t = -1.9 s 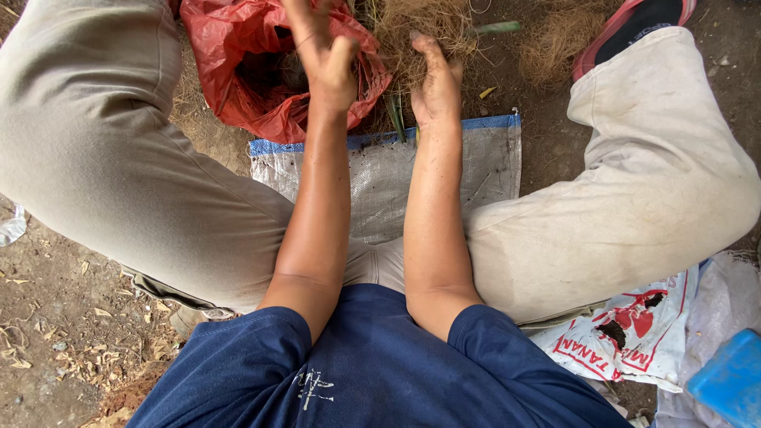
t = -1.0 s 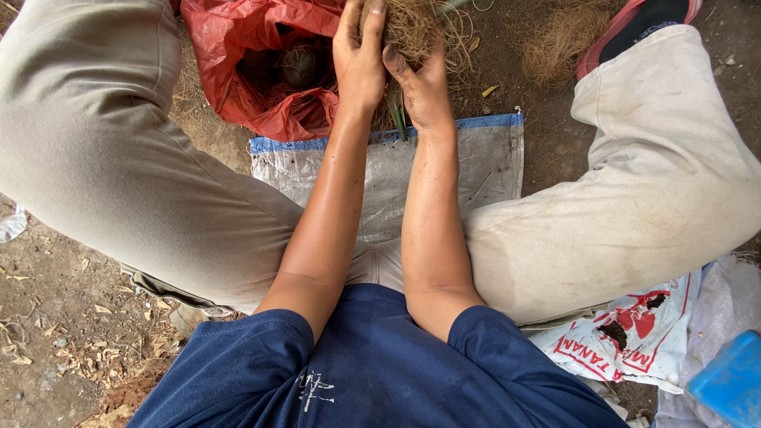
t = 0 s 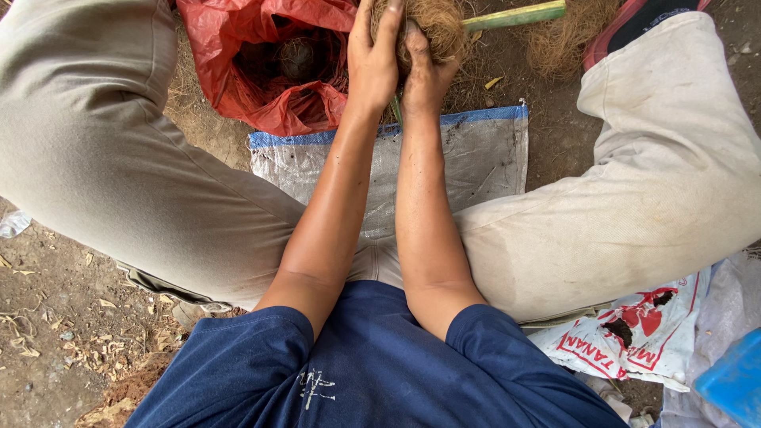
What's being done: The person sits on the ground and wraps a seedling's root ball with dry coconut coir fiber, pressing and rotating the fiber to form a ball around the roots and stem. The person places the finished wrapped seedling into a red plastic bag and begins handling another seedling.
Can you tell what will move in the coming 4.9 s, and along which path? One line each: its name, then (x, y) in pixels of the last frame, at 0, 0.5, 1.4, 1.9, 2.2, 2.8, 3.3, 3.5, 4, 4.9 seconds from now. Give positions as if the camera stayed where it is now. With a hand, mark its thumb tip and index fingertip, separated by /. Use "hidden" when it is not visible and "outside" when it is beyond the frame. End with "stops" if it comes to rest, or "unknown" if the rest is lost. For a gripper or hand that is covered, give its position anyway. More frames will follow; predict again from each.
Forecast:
coir-wrapped seedling with green leaf: (422, 26) (405, 32) (414, 32) (385, 33) (400, 43) (402, 26) (395, 31) (389, 28) (387, 27) (388, 35)
left hand: (394, 9)/outside (401, 21)/outside (407, 15)/outside (391, 26)/(375, 3) (408, 47)/(404, 21) (391, 5)/outside (392, 4)/outside (381, 5)/outside (399, 17)/outside (403, 28)/outside
right hand: (414, 39)/(442, 9) (426, 23)/(426, 6) (438, 29)/(425, 16) (432, 20)/outside (444, 23)/(425, 6) (415, 28)/(412, 9) (405, 27)/(406, 1) (393, 42)/outside (416, 21)/(406, 10) (422, 26)/(406, 13)

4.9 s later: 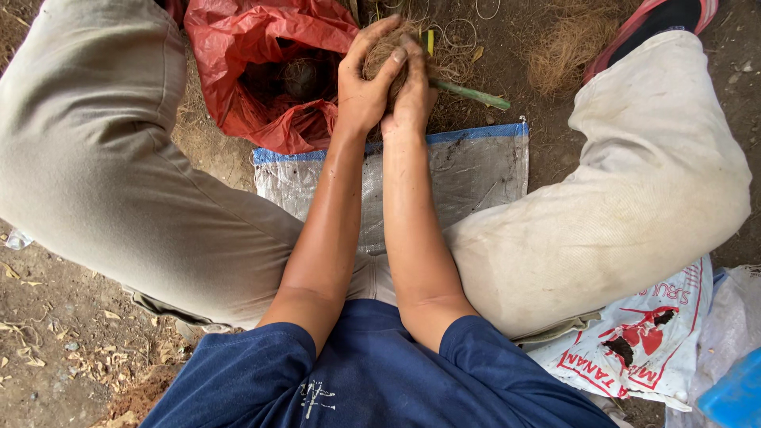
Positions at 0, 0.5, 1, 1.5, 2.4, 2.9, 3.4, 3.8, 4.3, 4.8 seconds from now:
coir-wrapped seedling with green leaf: (388, 57) (395, 35) (385, 32) (387, 43) (382, 46) (377, 42) (387, 35) (383, 34) (400, 47) (398, 51)
length of thin twine: (458, 36) (458, 36) (458, 36) (462, 46) (459, 60) (491, 54) (524, 50) (559, 53) (420, 57) (415, 31)
left hand: (402, 52)/(397, 19) (367, 7)/outside (345, 11)/(346, 7) (354, 24)/(356, 19) (345, 28)/(353, 17) (340, 27)/(350, 16) (349, 21)/(350, 5) (347, 19)/(346, 0) (391, 36)/(386, 18) (401, 36)/(389, 21)
right hand: (421, 48)/(407, 35) (477, 42)/(445, 14) (460, 87)/(463, 75) (447, 97)/(453, 92) (458, 90)/(461, 86) (520, 66)/(518, 68) (561, 35)/(562, 42) (676, 33)/(656, 55) (444, 29)/(422, 35) (419, 41)/(434, 19)

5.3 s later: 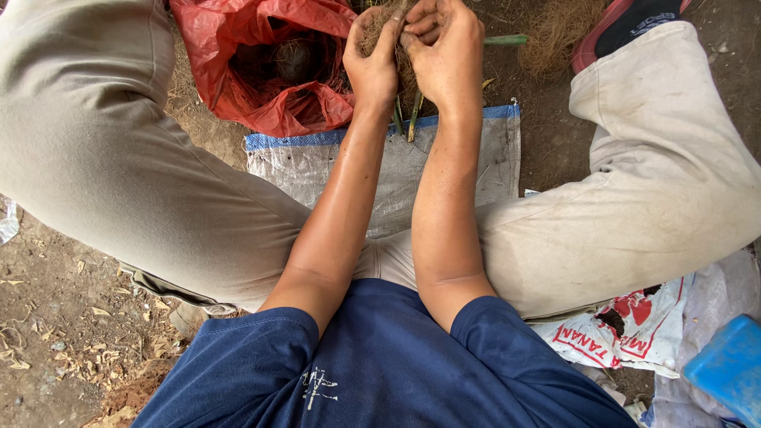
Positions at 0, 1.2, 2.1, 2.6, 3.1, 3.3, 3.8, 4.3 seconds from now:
coir-wrapped seedling with green leaf: (383, 36) (392, 55) (391, 18) (403, 61) (394, 56) (390, 37) (388, 37) (385, 26)
length of thin twine: (402, 10) (406, 14) (371, 47) (404, 6) (394, 8) (426, 52) (434, 94) (392, 39)
left hand: (393, 23)/(385, 9) (382, 22)/(388, 5) outside (382, 8)/(396, 13) (372, 18)/(380, 11) (360, 11)/outside (368, 13)/outside (379, 15)/(375, 3)
right hand: (401, 31)/(411, 10) (452, 10)/(451, 13) (369, 91)/(373, 109) (430, 61)/(422, 52) (457, 34)/(446, 41) (445, 34)/(436, 49) (458, 24)/(443, 35) (396, 47)/(391, 60)

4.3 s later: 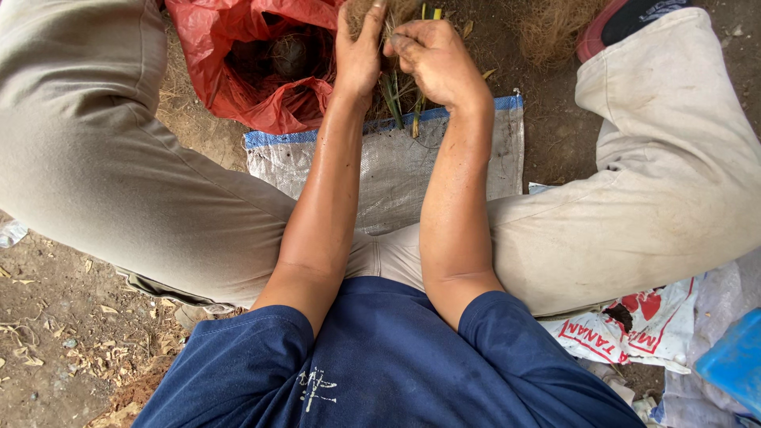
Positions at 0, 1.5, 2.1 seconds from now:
coir-wrapped seedling with green leaf: (383, 17) (405, 49) (408, 31)
length of thin twine: (390, 30) (414, 44) (435, 20)
left hand: (376, 5)/outside (398, 38)/(383, 7) (408, 20)/outside
right hand: (394, 39)/(389, 52) (447, 29)/(442, 39) (438, 12)/(446, 9)

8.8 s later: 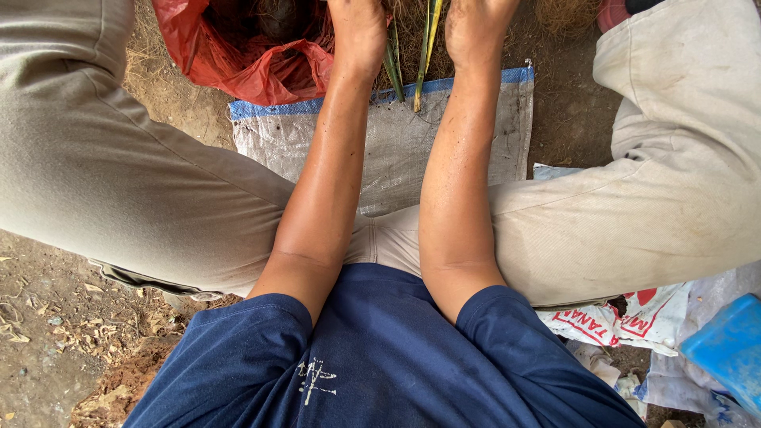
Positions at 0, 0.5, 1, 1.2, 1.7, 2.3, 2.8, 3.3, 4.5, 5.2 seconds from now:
yellow-edged snake plant cutting: (428, 42) (428, 42) (428, 42) (428, 42) (428, 42) (428, 42) (428, 42) (452, 36) (498, 45) outside

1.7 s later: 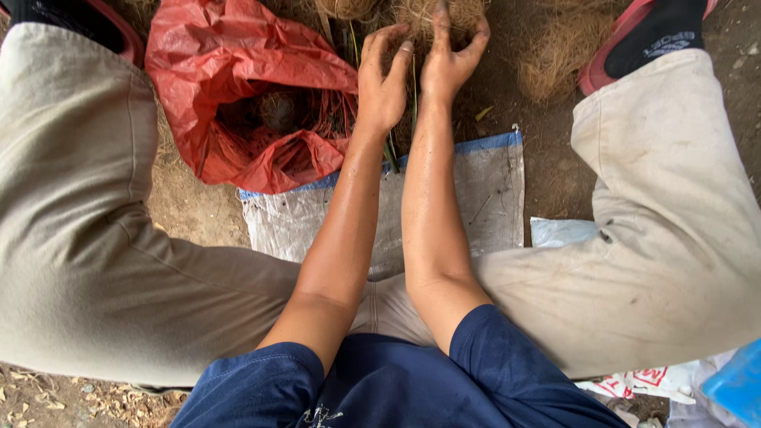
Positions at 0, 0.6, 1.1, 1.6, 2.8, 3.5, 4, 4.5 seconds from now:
coir-wrapped seedling with green leaf: (440, 17) (397, 35) (391, 40) stops
yellow-edged snake plant cutting: (415, 101) (415, 101) (415, 101) (419, 95) (461, 92) (254, 49) (242, 48) (256, 66)
dark soil ball: (279, 109) (279, 109) (279, 109) (279, 109) (279, 109) hidden hidden (299, 95)
left hand: (407, 46)/(404, 25) (381, 50)/(368, 31) (355, 59)/(353, 47) (367, 111)/(365, 95) (380, 125)/(386, 120) (277, 72)/(285, 75) (296, 94)/(253, 90) (318, 94)/(274, 85)
right hand: (444, 4)/outside (380, 40)/(421, 8) (450, 86)/(458, 60) (395, 121)/(394, 108) (424, 101)/(447, 92) (320, 104)/(325, 67) (318, 127)/(310, 101) (328, 87)/(331, 70)

